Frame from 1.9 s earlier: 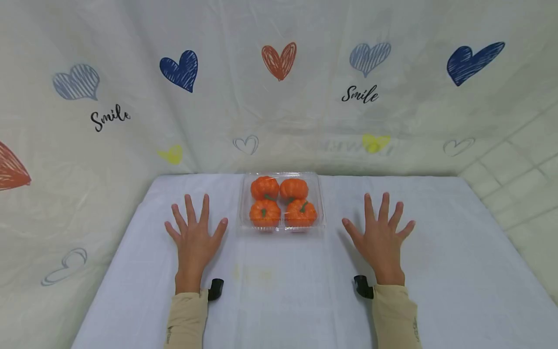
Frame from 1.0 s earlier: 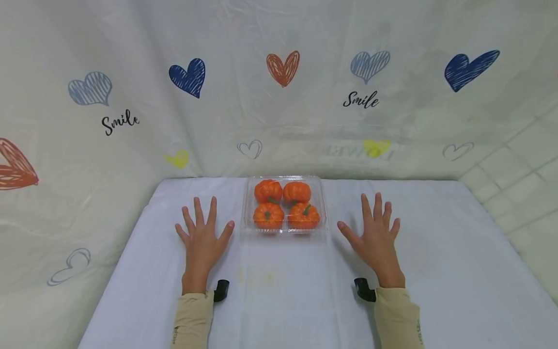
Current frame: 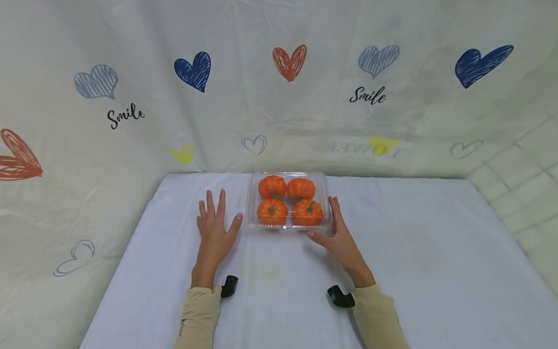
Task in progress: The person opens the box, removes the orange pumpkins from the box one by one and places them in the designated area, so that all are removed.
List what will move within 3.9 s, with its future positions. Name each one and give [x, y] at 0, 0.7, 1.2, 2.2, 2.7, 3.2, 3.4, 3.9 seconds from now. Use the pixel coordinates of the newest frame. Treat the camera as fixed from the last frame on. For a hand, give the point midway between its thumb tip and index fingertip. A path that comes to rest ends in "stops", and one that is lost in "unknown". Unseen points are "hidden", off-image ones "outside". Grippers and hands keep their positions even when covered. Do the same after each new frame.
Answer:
left hand: [239, 204] [256, 209] [265, 215] [258, 214] stops

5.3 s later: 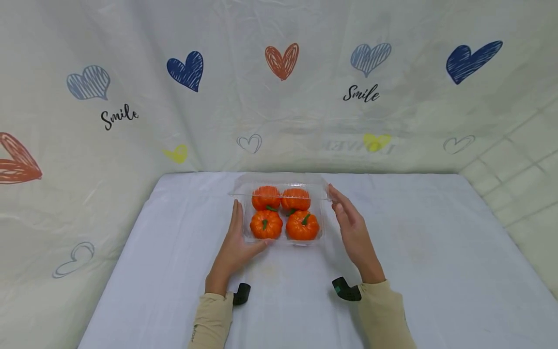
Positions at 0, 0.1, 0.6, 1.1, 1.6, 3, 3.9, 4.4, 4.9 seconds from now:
small orange pumpkin: [296, 201] [296, 201] [296, 201] [296, 201] [296, 201] [296, 201] [290, 214] [294, 208] [304, 205]
left hand: [261, 220] [261, 221] [261, 228] [260, 230] stops
right hand: [340, 196] [342, 193] [346, 162] [342, 148] [342, 161] [306, 192] [299, 211] [304, 203] [318, 196]

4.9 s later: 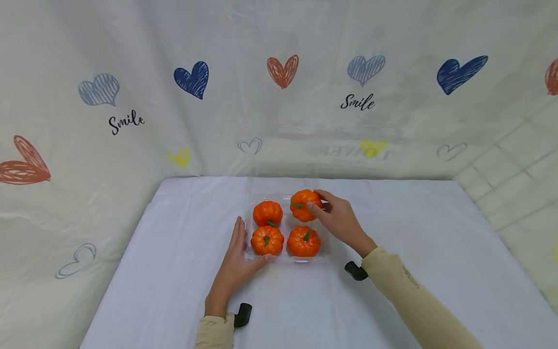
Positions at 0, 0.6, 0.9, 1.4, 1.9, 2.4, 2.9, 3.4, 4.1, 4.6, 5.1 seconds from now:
small orange pumpkin: [305, 206] [323, 203] [333, 203] [343, 207] [342, 214] stops
right hand: [317, 199] [339, 194] [349, 195] [360, 200] [359, 207] [359, 213] [366, 206] [348, 210] [314, 237] [305, 238] [304, 238]

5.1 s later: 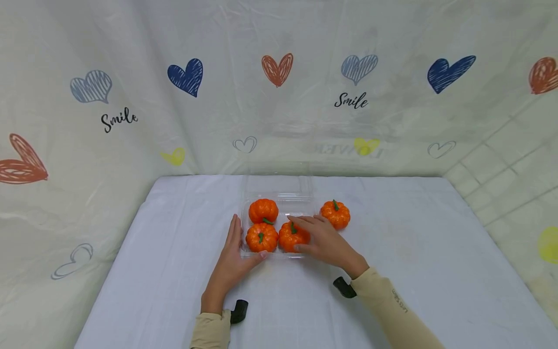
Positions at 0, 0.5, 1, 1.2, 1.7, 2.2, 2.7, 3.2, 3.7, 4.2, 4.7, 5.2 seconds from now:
small orange pumpkin: [294, 237] [294, 237] [294, 236] [294, 234] [298, 228] [309, 226] [325, 229] [340, 232] [346, 239] stops
right hand: [299, 234] [303, 237] [302, 238] [301, 235] [306, 228] [317, 228] [332, 229] [348, 233] [354, 239] stops

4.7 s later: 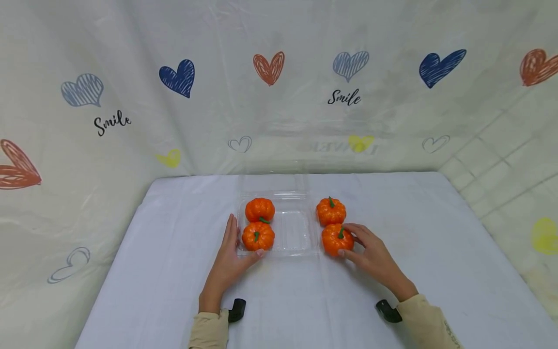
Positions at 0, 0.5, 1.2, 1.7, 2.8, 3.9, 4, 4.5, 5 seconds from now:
small orange pumpkin: [260, 210] [260, 210] [260, 210] [260, 210] [260, 210] [259, 210] [259, 210] [263, 202] [269, 202]
right hand: [348, 241] [349, 237] [338, 211] [315, 200] [268, 190] [260, 210] [261, 209] [267, 201] [275, 199]

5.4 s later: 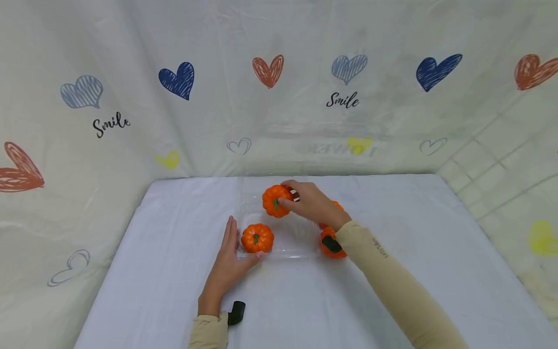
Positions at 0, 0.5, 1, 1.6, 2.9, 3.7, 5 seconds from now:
small orange pumpkin: [277, 201] [293, 196] [312, 193] [337, 191] [363, 206] [362, 215] [360, 216]
right hand: [286, 195] [304, 190] [327, 187] [353, 184] [380, 200] [379, 210] [386, 197]

